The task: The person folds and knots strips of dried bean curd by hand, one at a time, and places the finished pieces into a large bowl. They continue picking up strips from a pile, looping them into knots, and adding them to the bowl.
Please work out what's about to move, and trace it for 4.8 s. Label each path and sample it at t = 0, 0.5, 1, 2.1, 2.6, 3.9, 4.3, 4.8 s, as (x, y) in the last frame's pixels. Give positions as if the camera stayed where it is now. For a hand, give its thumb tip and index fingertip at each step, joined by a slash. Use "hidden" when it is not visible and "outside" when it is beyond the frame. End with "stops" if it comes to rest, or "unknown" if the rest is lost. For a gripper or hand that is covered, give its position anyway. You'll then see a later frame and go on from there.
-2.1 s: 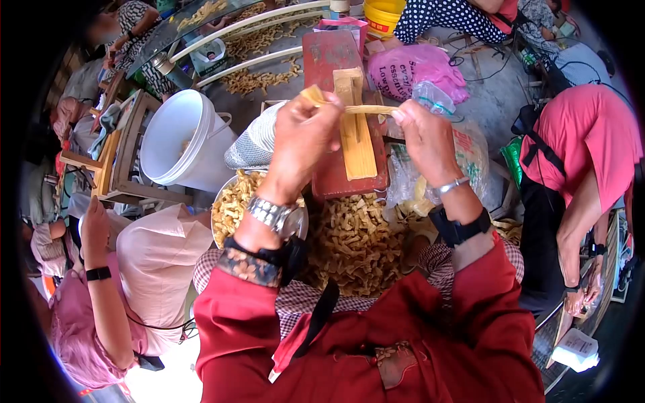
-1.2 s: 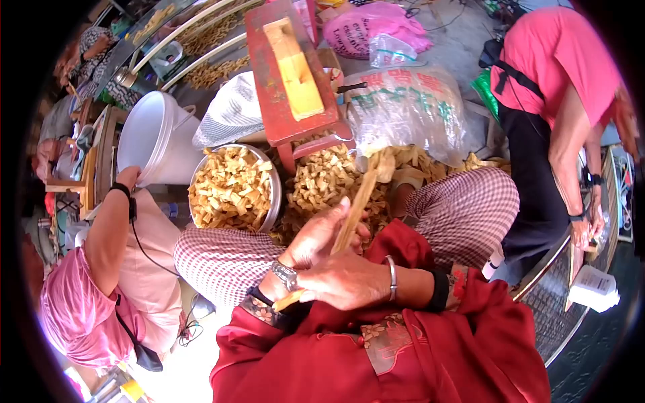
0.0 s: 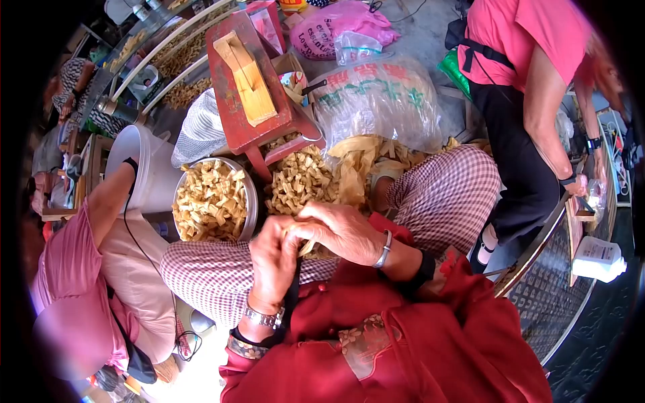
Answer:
long dried bean curd strip: (305, 240) (308, 217) (306, 230) (280, 206) (272, 205) (263, 161) (324, 190) (268, 218)
left hand: (300, 228)/(295, 229) (318, 228)/(311, 194) (282, 206)/(317, 204) (242, 200)/(253, 201) (249, 197)/(249, 196) (267, 186)/(259, 182) (341, 200)/(334, 171) (352, 190)/(350, 199)
right hand: (303, 227)/(306, 221) (319, 206)/(317, 208) (308, 212)/(306, 196) (314, 197)/(327, 201) (293, 206)/(304, 212) (271, 164)/(286, 164) (283, 235)/(295, 225) (287, 214)/(301, 209)

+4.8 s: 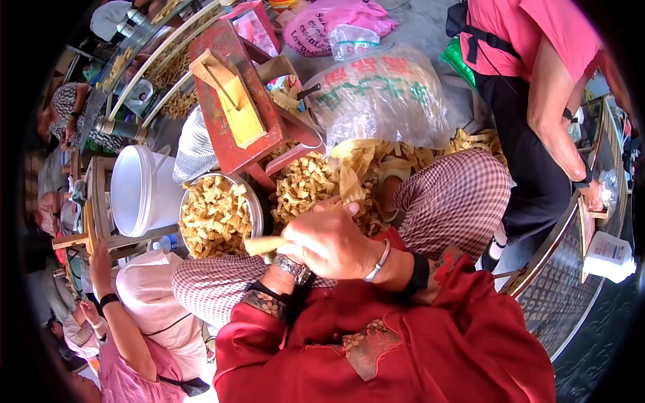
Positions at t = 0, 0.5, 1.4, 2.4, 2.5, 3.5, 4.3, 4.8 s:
long dried bean curd strip: (268, 244) (360, 166) (388, 137) (397, 111) (317, 152) (276, 265) (271, 250) (279, 260)
left hand: (353, 204)/(353, 211) (365, 207)/(355, 209) (351, 198)/(339, 193) (357, 178)/(362, 169) (324, 170)/(357, 176) (274, 265)/(270, 262) (276, 253)/(260, 217) (256, 246)/(285, 230)
right hand: (283, 246)/(297, 239) (375, 109)/(363, 131) (501, 47)/(473, 54) (483, 87)/(451, 79) (319, 183)/(303, 181) (276, 251)/(287, 255) (289, 241)/(285, 230) (271, 227)/(275, 211)

